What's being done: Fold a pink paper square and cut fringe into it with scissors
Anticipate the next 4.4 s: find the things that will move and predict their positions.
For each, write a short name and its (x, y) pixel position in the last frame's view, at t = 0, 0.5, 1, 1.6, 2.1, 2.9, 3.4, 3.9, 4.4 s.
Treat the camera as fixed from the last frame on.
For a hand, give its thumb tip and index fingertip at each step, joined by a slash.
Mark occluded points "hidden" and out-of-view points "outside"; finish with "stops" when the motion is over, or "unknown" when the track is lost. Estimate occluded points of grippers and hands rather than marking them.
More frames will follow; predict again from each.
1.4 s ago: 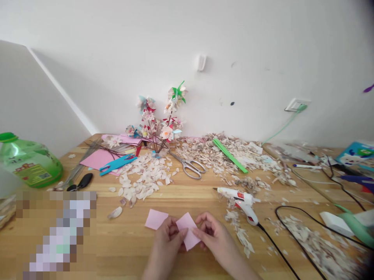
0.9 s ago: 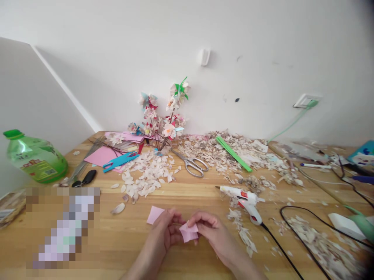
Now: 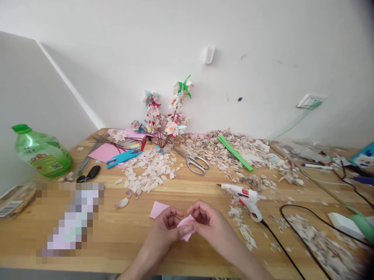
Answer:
pink paper square: (186, 228) (186, 228) (187, 230) (187, 225) (184, 222) (184, 217) (183, 217) (180, 217) (180, 223)
left hand: (192, 228)/(183, 217) (190, 224)/(186, 226) (193, 231)/(184, 225) (193, 235)/(185, 225) (193, 233)/(184, 221) (185, 225)/(178, 213) (184, 225)/(181, 214) (180, 219)/(179, 211) (179, 219)/(181, 214)
right hand: (187, 221)/(190, 217) (187, 216)/(185, 212) (187, 218)/(187, 208) (187, 222)/(187, 212) (184, 215)/(184, 201) (184, 207)/(189, 199) (183, 208)/(189, 200) (181, 205)/(187, 202) (180, 212)/(185, 206)

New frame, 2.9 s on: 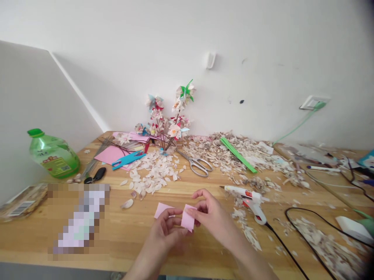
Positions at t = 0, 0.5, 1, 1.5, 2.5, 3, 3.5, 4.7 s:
pink paper square: (188, 218) (187, 218) (184, 218) (185, 223) (186, 222) (184, 221) (180, 220) (165, 221)
left hand: (189, 225)/(183, 214) (188, 225)/(185, 214) (184, 219)/(183, 212) (183, 220)/(185, 214) (188, 219)/(184, 215) (186, 220)/(177, 214) (180, 220)/(172, 214) (160, 212)/(145, 213)
right hand: (188, 208)/(193, 200) (187, 209)/(192, 201) (185, 206)/(191, 203) (184, 213)/(189, 207) (185, 213)/(191, 205) (183, 214)/(187, 210) (181, 208)/(179, 206) (167, 213)/(171, 203)

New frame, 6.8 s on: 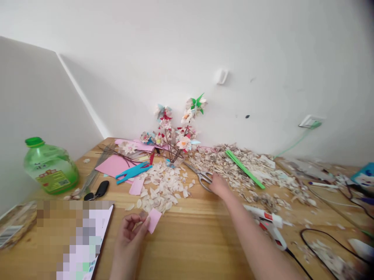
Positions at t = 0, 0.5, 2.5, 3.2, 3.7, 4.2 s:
pink paper square: (154, 220) (158, 224) (200, 242) (202, 270) (192, 232) (182, 196)
large silver scissors: (200, 174) (203, 176) (219, 256) (229, 257) (218, 232) hidden
left hand: (149, 219)/(139, 220) (157, 222)/(145, 214) (200, 240)/(189, 228) (201, 263)/(200, 260) (195, 226)/(192, 227) (183, 190)/(185, 192)
right hand: (207, 178)/(208, 175) (208, 183)/(209, 181) outside/(219, 274) outside/(234, 249) outside/(220, 235) unknown

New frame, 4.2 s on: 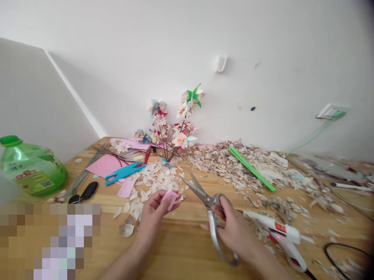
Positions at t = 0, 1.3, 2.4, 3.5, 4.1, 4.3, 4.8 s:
left hand: (172, 193)/(175, 195) (173, 200)/(173, 204) stops

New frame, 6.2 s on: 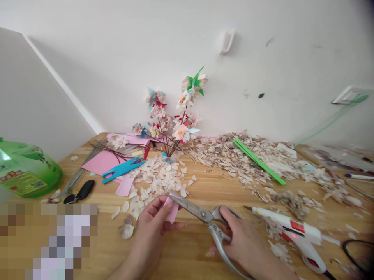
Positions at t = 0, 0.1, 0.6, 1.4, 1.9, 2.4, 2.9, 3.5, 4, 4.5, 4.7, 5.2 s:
right hand: (215, 243)/(220, 228) (215, 242)/(219, 227) (215, 245)/(216, 225) (212, 245)/(219, 228) (213, 248)/(217, 225) (211, 247)/(215, 225) (213, 245)/(217, 227) (214, 249)/(216, 225) (212, 250)/(216, 224) (212, 249)/(219, 227) (212, 246)/(220, 227) (213, 252)/(216, 225)

